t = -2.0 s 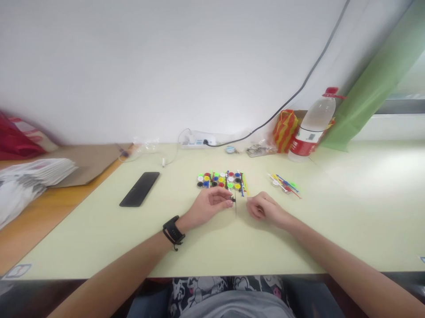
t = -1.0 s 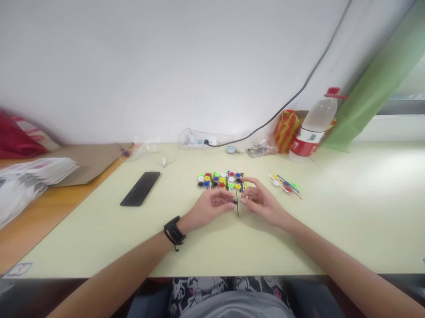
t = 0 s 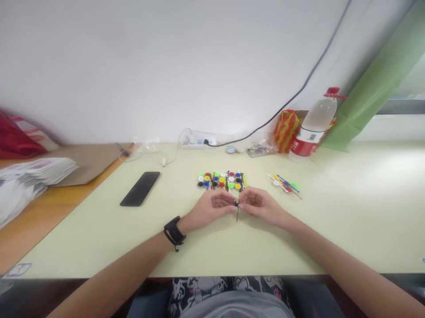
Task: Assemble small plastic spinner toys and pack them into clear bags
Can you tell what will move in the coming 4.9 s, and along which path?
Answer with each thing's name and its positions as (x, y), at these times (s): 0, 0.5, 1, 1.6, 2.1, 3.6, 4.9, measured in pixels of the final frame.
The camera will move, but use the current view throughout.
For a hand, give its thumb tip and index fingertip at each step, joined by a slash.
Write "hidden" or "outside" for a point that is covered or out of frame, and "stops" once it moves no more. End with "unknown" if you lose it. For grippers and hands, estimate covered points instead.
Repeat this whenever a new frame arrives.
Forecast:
green plastic spinner: (292, 185) (292, 185) hidden hidden hidden (255, 207) (254, 209)
yellow plastic spinner: (280, 183) (280, 183) (273, 178) (267, 191) (230, 220) (226, 214) (225, 212)
white plastic spinner: (276, 183) (276, 183) hidden hidden hidden (237, 215) (235, 215)
blue plastic spinner: (288, 184) (288, 184) (284, 181) hidden hidden (246, 212) (245, 212)
red plastic spinner: (289, 188) (289, 188) hidden hidden hidden (261, 214) (261, 213)
left hand: (237, 211)/(237, 202) (240, 222)/(232, 215) (239, 221)/(243, 208) (235, 215)/(237, 209) (235, 209)/(240, 205) (239, 223)/(245, 206) (236, 221)/(243, 204)
right hand: (239, 207)/(241, 204) (240, 206)/(241, 205) (275, 177)/(277, 168) (281, 206)/(267, 194) (252, 234)/(232, 221) (252, 217)/(246, 206) (253, 216)/(248, 213)

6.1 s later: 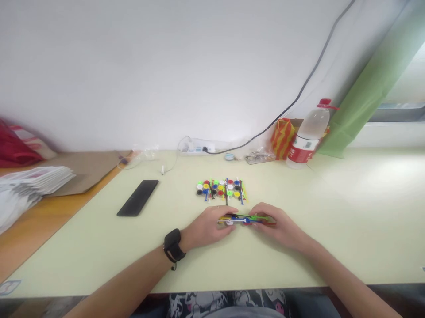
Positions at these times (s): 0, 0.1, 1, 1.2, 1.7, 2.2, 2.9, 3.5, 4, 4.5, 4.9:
clear plastic bag: hidden hidden hidden hidden (256, 159) (256, 184) (236, 172) (221, 136) (226, 145) (229, 151) (223, 162)
left hand: (234, 229)/(240, 214) (233, 226)/(240, 213) (227, 192)/(229, 192) (228, 170)/(229, 167) (210, 166)/(214, 160) (228, 158)/(232, 150) (230, 167)/(230, 169) (211, 140)/(206, 140) (216, 145)/(212, 142) (209, 132)/(225, 143) (211, 144)/(229, 159)
right hand: (256, 224)/(251, 220) (257, 224)/(251, 219) (256, 180)/(253, 175) (248, 159)/(246, 154) (248, 155)/(248, 157) (259, 166)/(257, 164) (248, 160)/(246, 157) (240, 143)/(244, 142) (237, 142)/(241, 145) (249, 152)/(220, 146) (253, 175)/(218, 167)

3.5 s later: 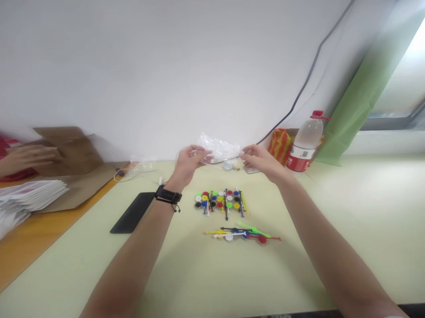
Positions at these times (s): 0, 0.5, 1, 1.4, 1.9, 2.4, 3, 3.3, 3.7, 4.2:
clear plastic bag: (220, 148) (225, 157) (228, 163) (223, 174) (219, 191) (219, 198) (219, 181) stops
left hand: (211, 152)/(205, 152) (215, 156)/(212, 153) (208, 145)/(224, 155) (210, 156)/(228, 171) (226, 190)/(240, 189) (231, 216)/(249, 200) (212, 193)/(220, 172) stops
right hand: (239, 154)/(243, 153) (236, 154)/(240, 157) (249, 165)/(219, 159) (253, 189)/(218, 179) (260, 226)/(214, 202) (253, 231)/(216, 208) (250, 210)/(247, 213) (246, 214)/(239, 215) (246, 214)/(239, 215) (247, 212)/(246, 214)

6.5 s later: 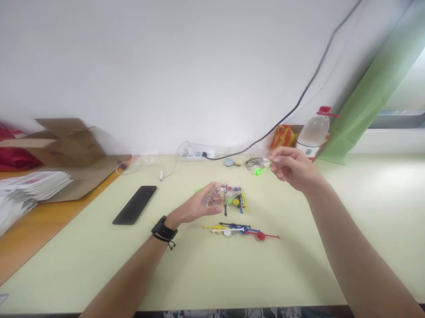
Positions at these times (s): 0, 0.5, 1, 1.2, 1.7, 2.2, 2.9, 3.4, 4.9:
black plastic spinner: (233, 225) (233, 225) (233, 225) (233, 225) (233, 225) (233, 225) (233, 225) (233, 225) (274, 213)
green plastic spinner: (258, 171) (236, 174) (247, 162) (249, 167) (227, 175) (225, 181) (218, 190) (204, 184) (213, 191)
clear plastic bag: (219, 196) (218, 192) (217, 187) (217, 187) (217, 188) (215, 188) (215, 188) (204, 177) (212, 186)
left hand: (224, 210)/(227, 188) (220, 197)/(233, 189) (228, 184)/(238, 181) (221, 182)/(233, 180) (223, 186)/(235, 178) (221, 188)/(234, 176) (217, 184)/(234, 175) (204, 172)/(220, 167) (215, 178)/(230, 179)
right hand: (272, 160)/(273, 161) (251, 169)/(252, 169) (260, 158)/(259, 155) (262, 158)/(259, 157) (239, 168)/(236, 167) (234, 170)/(233, 171) (236, 175)/(235, 171) (249, 229)/(251, 224) (268, 204)/(271, 201)

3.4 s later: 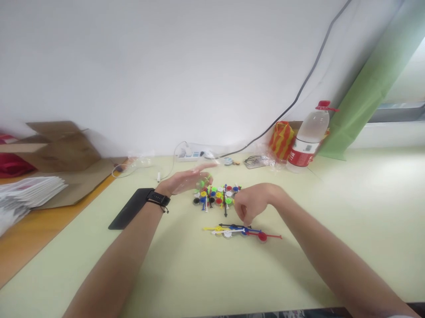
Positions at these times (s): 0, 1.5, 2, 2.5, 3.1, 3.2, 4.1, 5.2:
black plastic spinner: (233, 227) (275, 212) (275, 212) (275, 216) (285, 201) (285, 197) (258, 139) (228, 177)
green plastic spinner: (201, 185) (210, 192) (211, 191) (209, 192) (213, 202) (212, 202) (216, 210) (214, 208)
clear plastic bag: (201, 178) (210, 186) (211, 185) (209, 186) (204, 199) (204, 199) (210, 201) (211, 201)
left hand: (201, 172)/(217, 166) (212, 178)/(229, 178) (213, 178)/(229, 180) (212, 179)/(229, 181) (200, 176)/(225, 180) (200, 177)/(224, 180) (206, 179)/(233, 191) (209, 195)/(232, 191)
right hand: (250, 230)/(252, 225) (269, 203)/(272, 200) (259, 205)/(257, 201) (277, 205)/(272, 201) (284, 208)/(281, 208) (284, 204)/(280, 204) (258, 131)/(264, 137) (230, 165)/(229, 166)

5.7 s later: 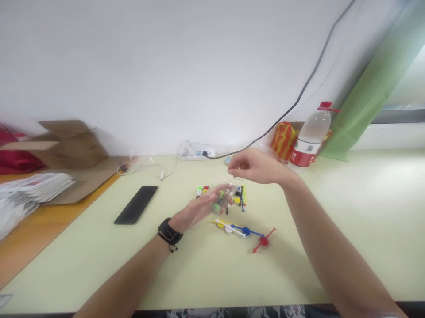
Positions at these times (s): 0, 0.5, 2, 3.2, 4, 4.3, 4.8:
black plastic spinner: (221, 199) (218, 195) (219, 190) (220, 192) (223, 193) (224, 195) (205, 183)
green plastic spinner: (216, 208) (214, 202) (222, 192) (222, 193) (224, 196) (224, 197) (207, 184)
yellow plastic spinner: (220, 224) (220, 224) (233, 145) (231, 154) (241, 170) (243, 196) (222, 190)
white plastic spinner: (229, 229) (229, 229) (232, 160) (231, 191) (232, 193) (232, 195) (216, 190)
clear plastic bag: (214, 200) (211, 195) (229, 190) (230, 192) (231, 192) (232, 193) (214, 182)
left hand: (217, 194)/(235, 190) (212, 179)/(233, 191) (229, 197)/(228, 191) (230, 201)/(227, 191) (232, 204)/(230, 193) (233, 204)/(229, 194) (216, 183)/(215, 180)
right hand: (231, 174)/(234, 179) (236, 174)/(231, 175) (235, 153)/(243, 156) (239, 154)/(240, 161) (247, 166)/(240, 168) (246, 168)/(244, 169) (243, 227)/(241, 223)

